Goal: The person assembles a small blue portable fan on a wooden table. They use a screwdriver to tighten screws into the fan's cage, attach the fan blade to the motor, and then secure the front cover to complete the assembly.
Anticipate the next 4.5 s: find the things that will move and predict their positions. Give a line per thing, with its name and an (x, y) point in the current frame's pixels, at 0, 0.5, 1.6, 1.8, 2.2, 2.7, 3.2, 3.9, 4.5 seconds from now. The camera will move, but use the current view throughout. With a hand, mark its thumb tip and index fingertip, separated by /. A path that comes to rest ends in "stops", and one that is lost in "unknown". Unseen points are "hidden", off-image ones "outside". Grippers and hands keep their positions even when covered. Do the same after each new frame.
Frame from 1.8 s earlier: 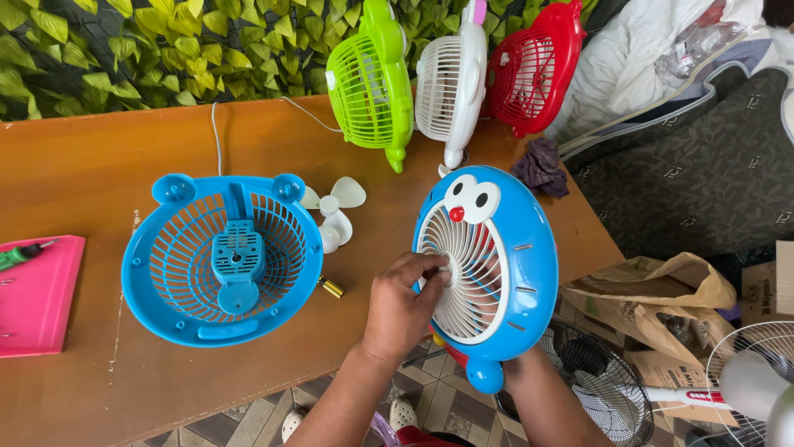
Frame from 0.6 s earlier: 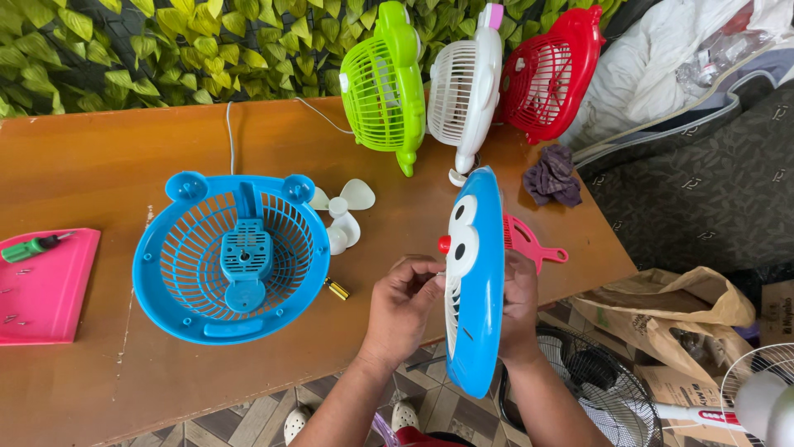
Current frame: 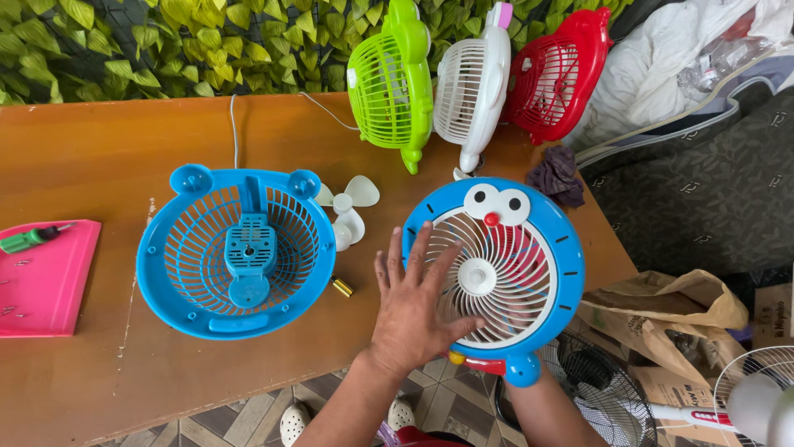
blue cartoon-face fan front cover: (491, 269) (448, 283) (432, 269) (430, 268) (430, 268) (416, 269) (422, 270) (451, 266) (422, 254)
yellow-handled screwdriver: (341, 287) (341, 287) (341, 287) (335, 284) (390, 259) (495, 249) (493, 247) (551, 249) (521, 275)
blue rear fan cage with motor: (237, 253) (237, 253) (234, 253) (211, 242) (195, 242) stops
left hand: (477, 326)/(458, 242) (426, 283)/(383, 237) (308, 290)/(314, 259) (278, 293)/(288, 258) (326, 296)/(308, 263) (430, 280)/(426, 257) (435, 269)/(432, 268) (440, 263)/(441, 252) (429, 258)/(433, 248)
right hand: (482, 284)/(476, 252) (485, 271)/(458, 256) (359, 302)/(354, 280) (325, 314)/(325, 287) (394, 269)/(384, 254) (497, 241)/(493, 238) (500, 235)/(496, 238) (562, 254)/(560, 248) (543, 270)/(532, 267)

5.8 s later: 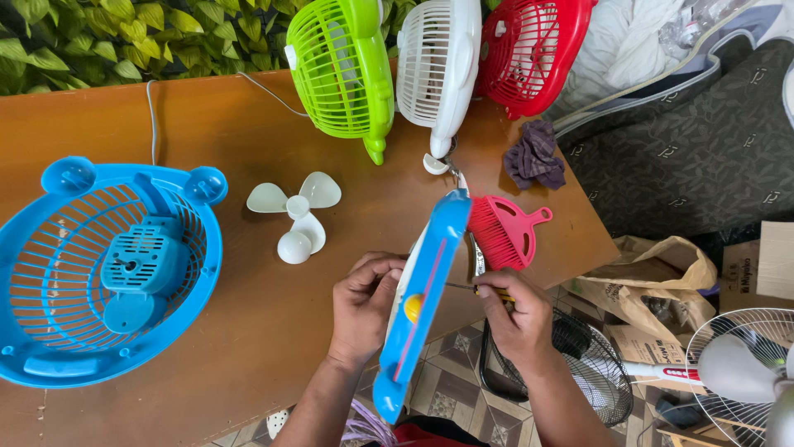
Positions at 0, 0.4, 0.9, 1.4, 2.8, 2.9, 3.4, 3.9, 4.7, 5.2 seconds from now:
blue cartoon-face fan front cover: (424, 296) (453, 302) (469, 293) (478, 297) (396, 260) (400, 252) (452, 248) (451, 244) (406, 243) (428, 256)
yellow-handled screwdriver: (491, 293) hidden hidden hidden (478, 246) (479, 251) hidden hidden hidden hidden
left hand: (399, 273)/(407, 269) (422, 294)/(423, 275) (456, 330)/(380, 230) (465, 334)/(407, 239) (389, 284)/(324, 248) (397, 285)/(330, 245) (439, 301)/(397, 260) (443, 299)/(409, 244) (404, 291)/(350, 232) (476, 359)/(470, 277)
right hand: (484, 289)/(482, 283) (467, 309)/(458, 292) (473, 311)/(462, 293) (484, 308)/(474, 288) (472, 272)/(473, 252) (474, 260)/(477, 254) (477, 268)/(469, 290) (462, 273)/(457, 267) (434, 271)/(441, 260) (480, 288)/(441, 261)

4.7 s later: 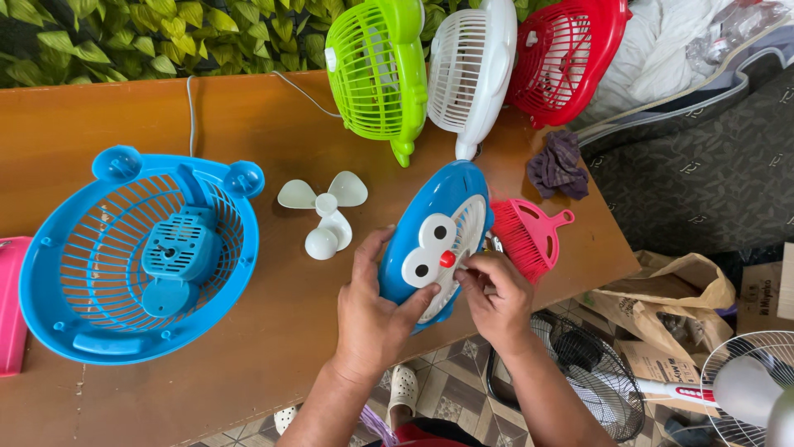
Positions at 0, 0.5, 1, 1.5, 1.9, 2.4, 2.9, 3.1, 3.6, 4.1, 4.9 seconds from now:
blue cartoon-face fan front cover: (437, 243) (462, 256) (472, 286) (430, 298) (389, 272) (270, 270) outside outside outside outside outside
left hand: (435, 289)/(386, 230) (509, 359)/(506, 278) (478, 337)/(458, 263) (451, 314)/(449, 283) (350, 280)/(396, 264) (166, 383)/(190, 338) outside outside unknown
right hand: (459, 272)/(468, 262) (509, 291)/(471, 262) (492, 284)/(467, 249) (460, 287)/(470, 246) (460, 261)/(458, 230) (380, 305)/(404, 238) outside/(151, 321) outside outside outside outside

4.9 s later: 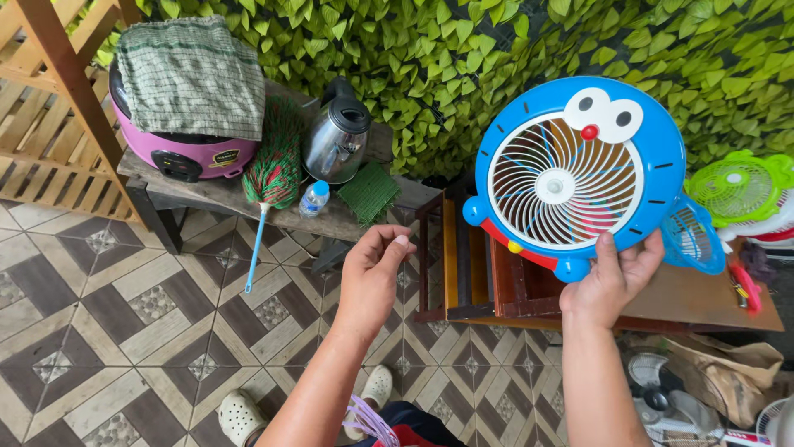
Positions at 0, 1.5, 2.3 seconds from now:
blue cartoon-face fan front cover: (578, 170) (663, 352) (789, 389)
left hand: (402, 239)/(409, 235) (659, 343)/(652, 329) (701, 323)/(696, 319)
right hand: (605, 235)/(650, 218) (699, 402)/(694, 380) outside

